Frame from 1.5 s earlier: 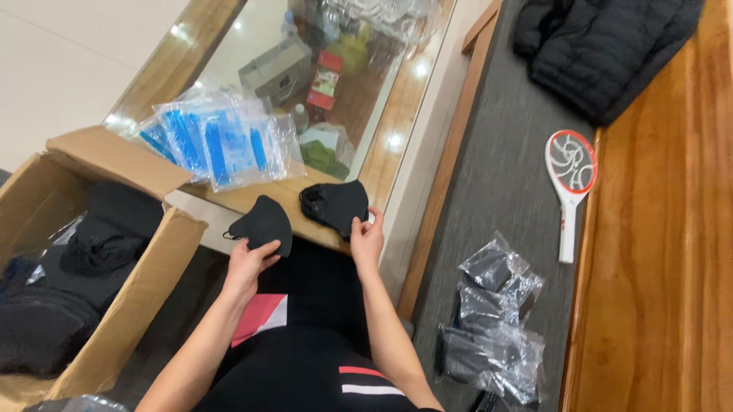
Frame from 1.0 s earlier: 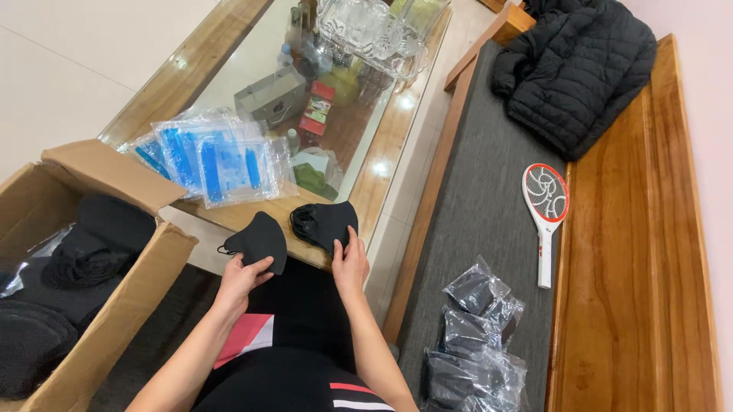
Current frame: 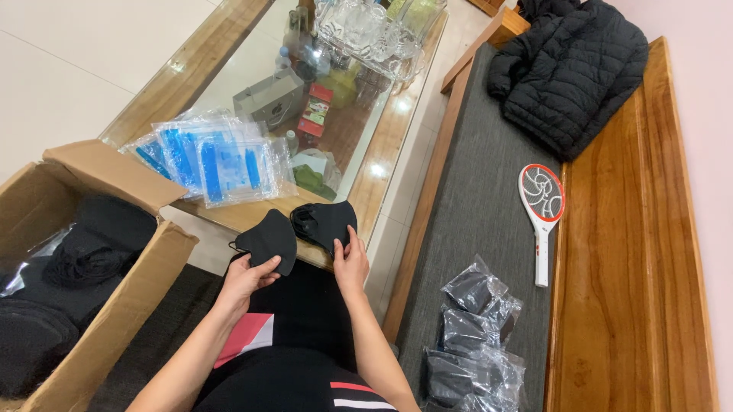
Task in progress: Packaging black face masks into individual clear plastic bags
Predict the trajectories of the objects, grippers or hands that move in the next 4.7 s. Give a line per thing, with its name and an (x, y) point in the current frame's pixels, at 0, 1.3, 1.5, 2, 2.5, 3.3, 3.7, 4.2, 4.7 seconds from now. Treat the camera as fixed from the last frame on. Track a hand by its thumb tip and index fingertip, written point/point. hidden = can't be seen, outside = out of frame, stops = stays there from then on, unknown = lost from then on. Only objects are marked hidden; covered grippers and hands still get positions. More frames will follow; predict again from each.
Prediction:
single black face mask: (270, 240) (282, 244) (274, 251) (332, 223) hidden hidden hidden hidden hidden
stack of black face masks: (326, 224) (326, 224) (326, 224) (326, 224) (328, 227) (321, 236) (324, 242) stops
left hand: (281, 257)/(273, 259) (293, 263)/(285, 266) (291, 265)/(283, 265) (271, 257)/(266, 254) (275, 264)/(272, 258) (302, 251)/(303, 210) (313, 252)/(326, 226) (312, 246)/(331, 230) (311, 250)/(332, 226)
right hand: (338, 239)/(349, 227) (297, 259)/(300, 250) (293, 260)/(294, 255) (341, 234)/(348, 227) (342, 238)/(362, 226) (325, 247)/(341, 232) (320, 253)/(328, 236) (328, 255)/(339, 230) (329, 256)/(334, 236)

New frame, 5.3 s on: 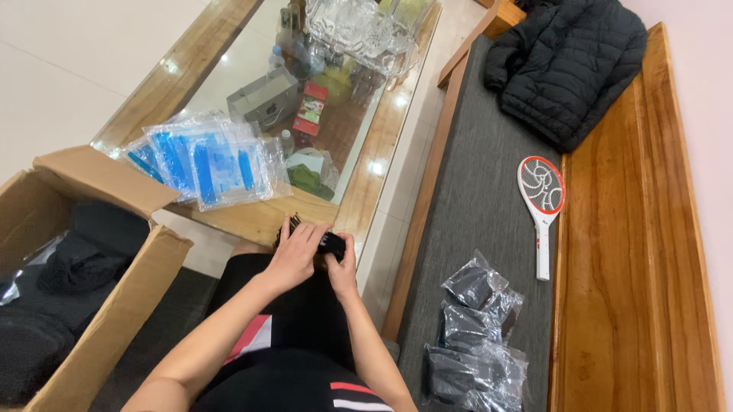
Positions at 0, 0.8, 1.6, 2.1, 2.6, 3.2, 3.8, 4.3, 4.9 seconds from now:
stack of black face masks: (328, 244) (309, 253) (307, 251) (315, 241) (330, 239) (331, 222) (314, 227) (316, 223) (305, 230)
clear plastic bag with blue strip: (237, 172) (237, 172) (237, 172) (237, 172) (253, 180) (276, 193) (284, 187) (299, 199) (289, 211)
left hand: (305, 249)/(332, 225) (305, 237)/(281, 213) (295, 223)/(303, 223) (299, 221)/(288, 214) (276, 231)/(272, 204) (295, 220)/(292, 221) (294, 223)/(293, 221) (310, 240)/(315, 231) (293, 232)/(288, 222)
right hand: (328, 255)/(333, 237) (313, 262)/(317, 244) (312, 261)/(317, 239) (320, 250)/(327, 243) (336, 245)/(345, 244) (328, 231)/(357, 220) (315, 235)/(324, 220) (318, 219)/(326, 218) (312, 234)/(321, 221)

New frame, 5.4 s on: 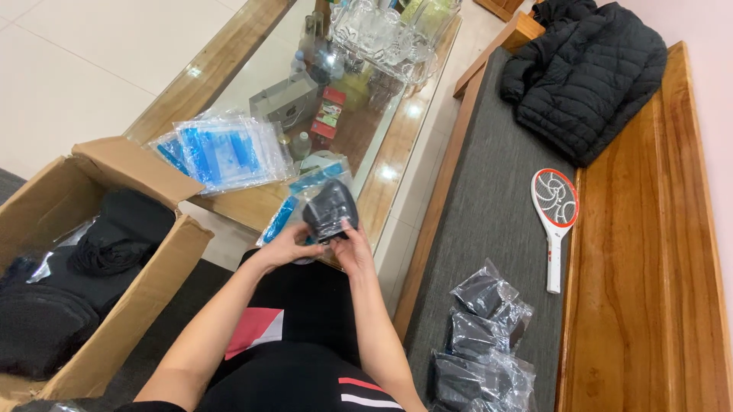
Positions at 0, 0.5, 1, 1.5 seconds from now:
stack of black face masks: (330, 211) (385, 224) (381, 229) (362, 232)
clear plastic bag with blue strip: (324, 200) (386, 217) (381, 221) (357, 224)
clear plastic bag with blue strip: (285, 225) (306, 223) (312, 218) (260, 177)
left hand: (328, 250)/(325, 230) (304, 229)/(306, 210) (296, 215)/(294, 198) (261, 206)/(249, 173)
right hand: (340, 218)/(349, 213) (393, 230)/(388, 220) (392, 236)/(387, 225) (377, 242)/(378, 226)

